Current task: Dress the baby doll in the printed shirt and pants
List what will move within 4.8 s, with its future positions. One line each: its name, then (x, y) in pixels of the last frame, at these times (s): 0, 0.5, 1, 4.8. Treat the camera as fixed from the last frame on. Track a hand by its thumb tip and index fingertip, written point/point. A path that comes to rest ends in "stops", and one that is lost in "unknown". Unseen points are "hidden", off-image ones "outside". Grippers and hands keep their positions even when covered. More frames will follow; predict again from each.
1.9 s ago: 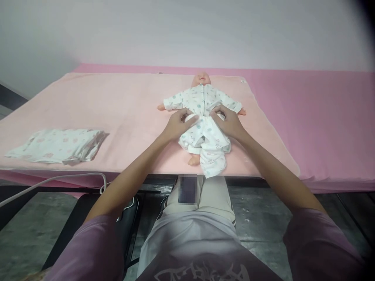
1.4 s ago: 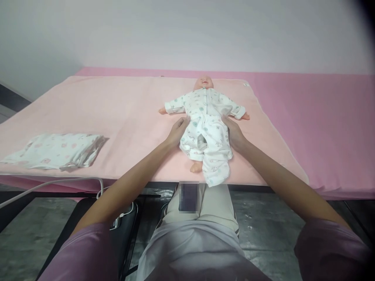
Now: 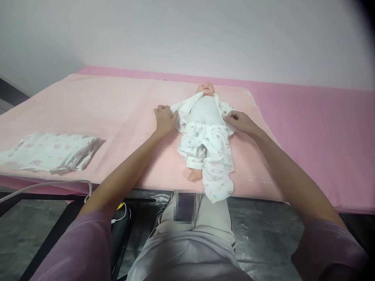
white printed baby pants: (207, 151) (207, 152) (208, 146) (202, 135)
left hand: (178, 111)/(169, 113) (193, 127)/(187, 120) (193, 108)/(191, 120) unknown
right hand: (224, 116)/(230, 120) (223, 129)/(225, 126) (219, 113)/(219, 122) (219, 98)/(221, 110)

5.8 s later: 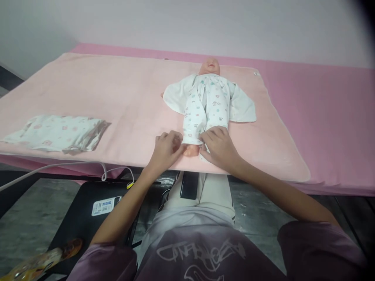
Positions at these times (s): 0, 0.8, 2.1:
white printed baby pants: (206, 112) (208, 120) (209, 119)
left hand: (185, 147)/(181, 142) (182, 160)/(180, 154) (179, 160)/(177, 156)
right hand: (205, 146)/(199, 145) (201, 188)/(196, 177) (196, 191)/(200, 175)

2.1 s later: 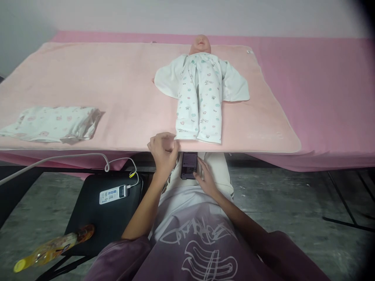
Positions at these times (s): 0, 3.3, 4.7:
left hand: (175, 141)/(172, 137) (163, 71)/(160, 74) (180, 94)/(178, 88)

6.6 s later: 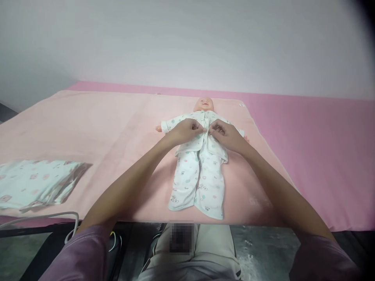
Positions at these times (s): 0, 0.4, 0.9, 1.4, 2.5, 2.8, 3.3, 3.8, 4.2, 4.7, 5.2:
left hand: (206, 131)/(198, 134) (203, 135)/(202, 136) (211, 135)/(201, 137) (211, 134)/(203, 139) (204, 124)/(200, 124) (206, 122)/(200, 125) (205, 122)/(201, 124) (205, 121)/(204, 123) (208, 120)/(198, 123) (208, 117)/(196, 120) (209, 119)/(200, 122)
right hand: (209, 132)/(210, 133) (207, 136)/(209, 133) (206, 134)/(209, 132) (204, 134)/(211, 135) (208, 120)/(213, 123) (209, 119)/(211, 121) (204, 121)/(211, 121) (205, 122)/(208, 123) (206, 125)/(211, 123) (203, 119)/(211, 122) (203, 121)/(212, 122)

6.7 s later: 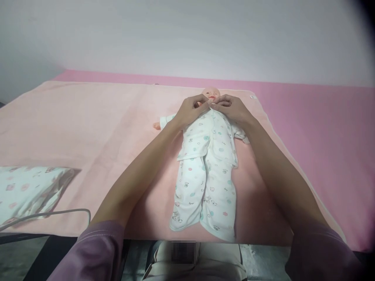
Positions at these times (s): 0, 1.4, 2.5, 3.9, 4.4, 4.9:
black smartphone: (184, 252) (184, 252) (184, 252) (184, 252) (187, 245) (187, 244)
left hand: (213, 103)/(210, 108) (209, 109)/(206, 106) (156, 122)/(160, 116) (169, 237)/(166, 230) (184, 216)/(182, 215) (181, 217)/(181, 217)
right hand: (209, 106)/(215, 105) (210, 109)/(213, 105) (256, 127)/(250, 120) (199, 225)/(203, 220) (200, 227)/(199, 224) (201, 228)/(199, 226)

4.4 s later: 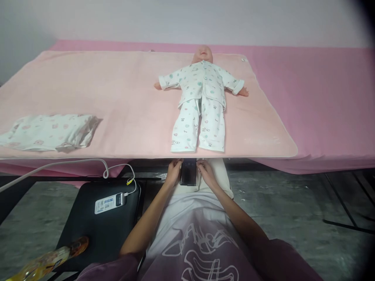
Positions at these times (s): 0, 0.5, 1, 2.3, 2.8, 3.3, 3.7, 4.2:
left hand: (185, 158)/(183, 160) (183, 159)/(183, 161) (181, 167)/(182, 168) (179, 169)/(188, 165) (183, 167)/(189, 160) (185, 170)/(189, 161) (185, 174)/(189, 162) (186, 176)/(188, 161)
right hand: (198, 163)/(197, 164) (199, 165)/(197, 166) (194, 169)/(195, 172) (192, 164)/(192, 161) (192, 169)/(192, 158) (194, 175)/(194, 159) (192, 182)/(196, 160) (191, 182)/(196, 160)

